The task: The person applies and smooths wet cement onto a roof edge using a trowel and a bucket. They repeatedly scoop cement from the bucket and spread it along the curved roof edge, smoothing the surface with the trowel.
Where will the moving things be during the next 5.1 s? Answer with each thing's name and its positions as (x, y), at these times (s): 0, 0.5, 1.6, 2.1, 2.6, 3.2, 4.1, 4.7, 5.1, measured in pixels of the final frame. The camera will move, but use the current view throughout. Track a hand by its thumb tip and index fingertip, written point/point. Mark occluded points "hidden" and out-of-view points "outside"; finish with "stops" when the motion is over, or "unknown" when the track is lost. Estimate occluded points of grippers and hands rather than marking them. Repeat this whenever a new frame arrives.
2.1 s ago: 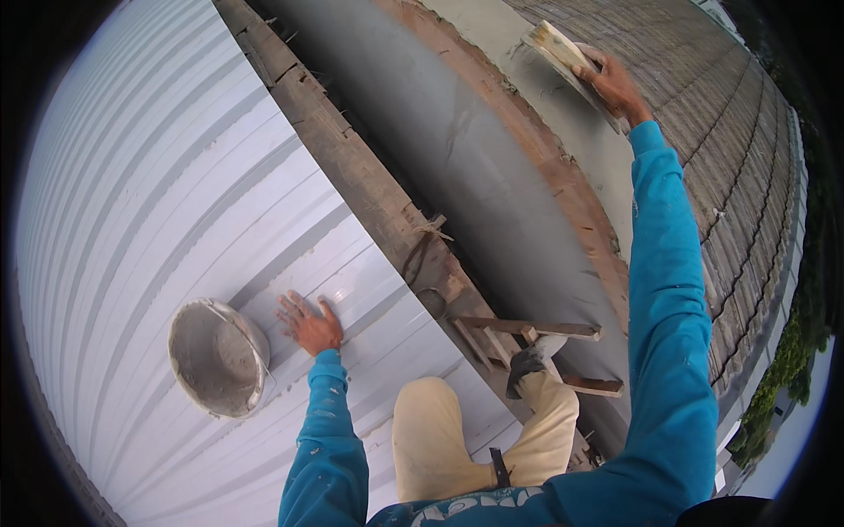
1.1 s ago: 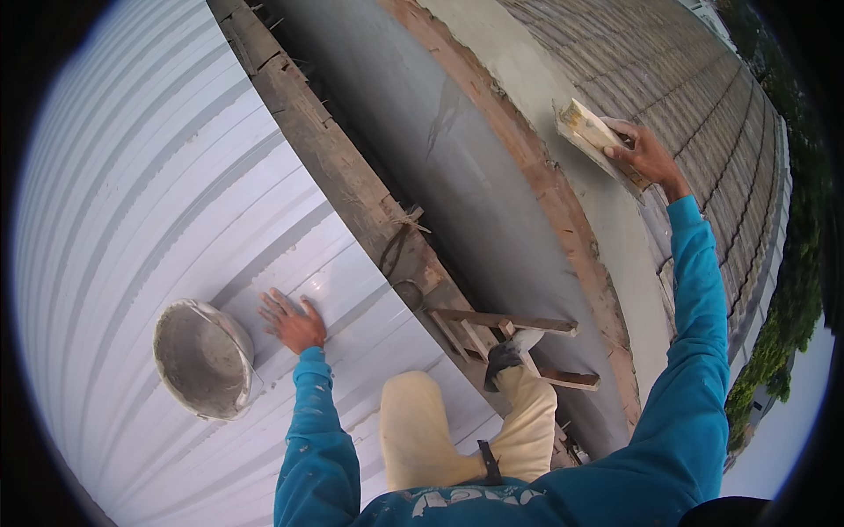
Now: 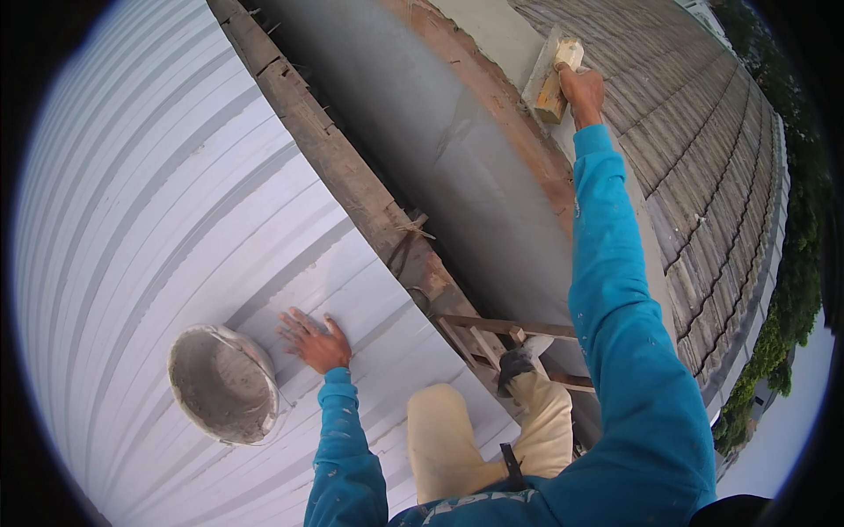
wooden-handled plastering trowel: (554, 76) (496, 41) (577, 154) (646, 267) (659, 210) (595, 216) (566, 123) (652, 334) (630, 245)
right hand: (556, 65)/(571, 77) (473, 40)/(488, 34) (595, 159)/(575, 131) (654, 274)/(650, 245) (661, 213)/(658, 192) (605, 225)/(622, 213) (572, 116)/(591, 124) (657, 330)/(664, 343) (639, 237)/(643, 249)

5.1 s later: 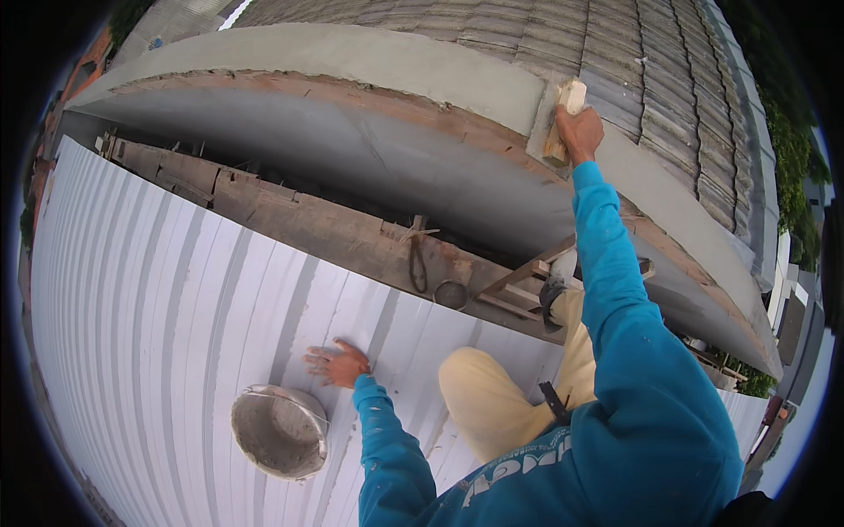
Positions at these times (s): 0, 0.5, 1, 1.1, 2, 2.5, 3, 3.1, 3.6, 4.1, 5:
wooden-handled plastering trowel: (558, 123) (299, 79) (379, 21) (364, 24) (396, 59) (346, 33) (439, 77) (481, 94) (653, 181) (680, 205) (679, 209)
right hand: (558, 109)/(575, 117) (298, 66)/(317, 59) (377, 21)/(382, 7) (366, 20)/(367, 6) (404, 40)/(380, 48) (360, 26)/(337, 22) (451, 63)/(423, 62) (496, 78)/(467, 76) (666, 186)/(647, 181) (691, 208)/(677, 195) (695, 216)/(674, 210)

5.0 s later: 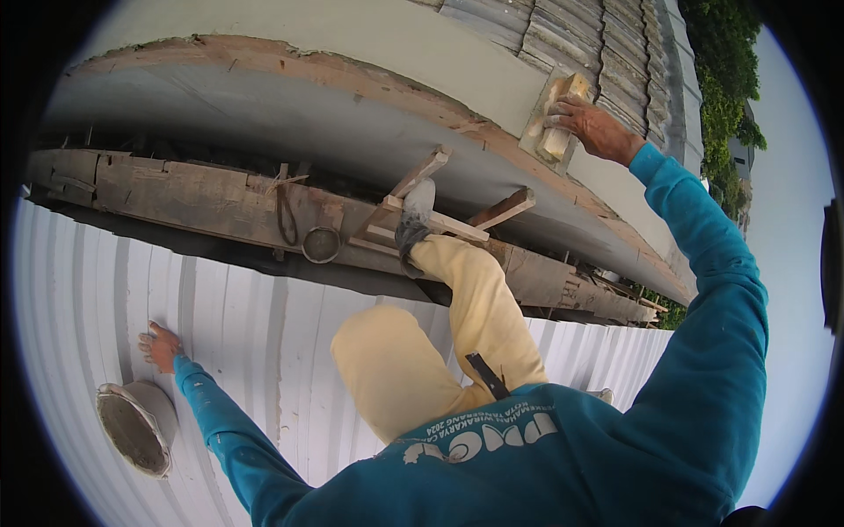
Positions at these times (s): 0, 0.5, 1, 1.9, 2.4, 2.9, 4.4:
wooden-handled plastering trowel: (557, 119) (628, 215) (610, 181) (598, 150) (609, 185) (422, 55) (519, 255)
left hand: (150, 322)/(137, 336) (144, 323)/(129, 335) (220, 336)/(189, 344) (235, 367)/(215, 354) (248, 364)/(213, 359) unknown
right hand: (581, 128)/(548, 120) (630, 221)/(636, 202) (609, 167)/(615, 168) (600, 153)/(609, 153) (613, 172)/(619, 176) (419, 40)/(436, 39) (539, 265)/(516, 252)

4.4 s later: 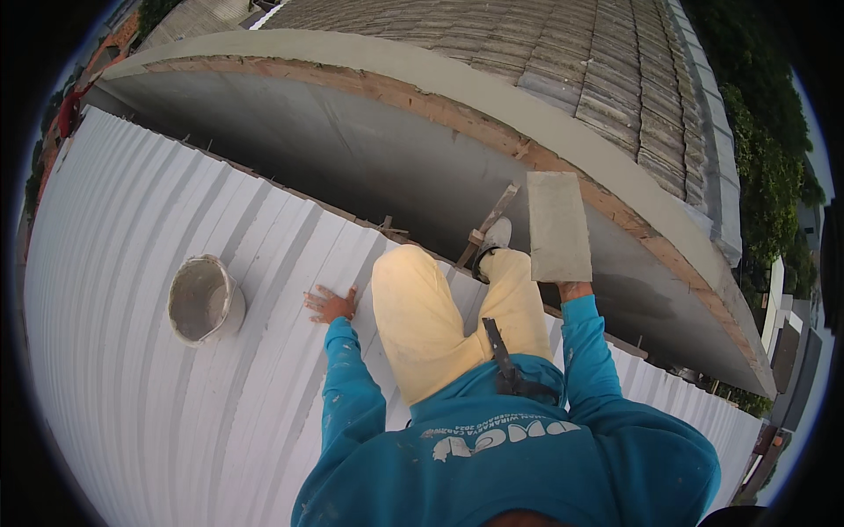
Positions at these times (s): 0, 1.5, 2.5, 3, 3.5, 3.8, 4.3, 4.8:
wooden-handled plastering trowel: (559, 227) (580, 300) (584, 303) (586, 293) (585, 282) hidden hidden hidden
left hand: (357, 287)/(316, 286) (327, 242)/(353, 238) (350, 285)/(362, 296) (324, 313)/(355, 332) (323, 314)/(357, 323) (324, 313)/(358, 322) (331, 303)/(359, 309) (391, 235)/(390, 230)
right hand: (573, 232)/(557, 226) (593, 299)/(581, 290) (599, 307)/(588, 297) (603, 299)/(590, 294) (601, 292)/(594, 284) unknown

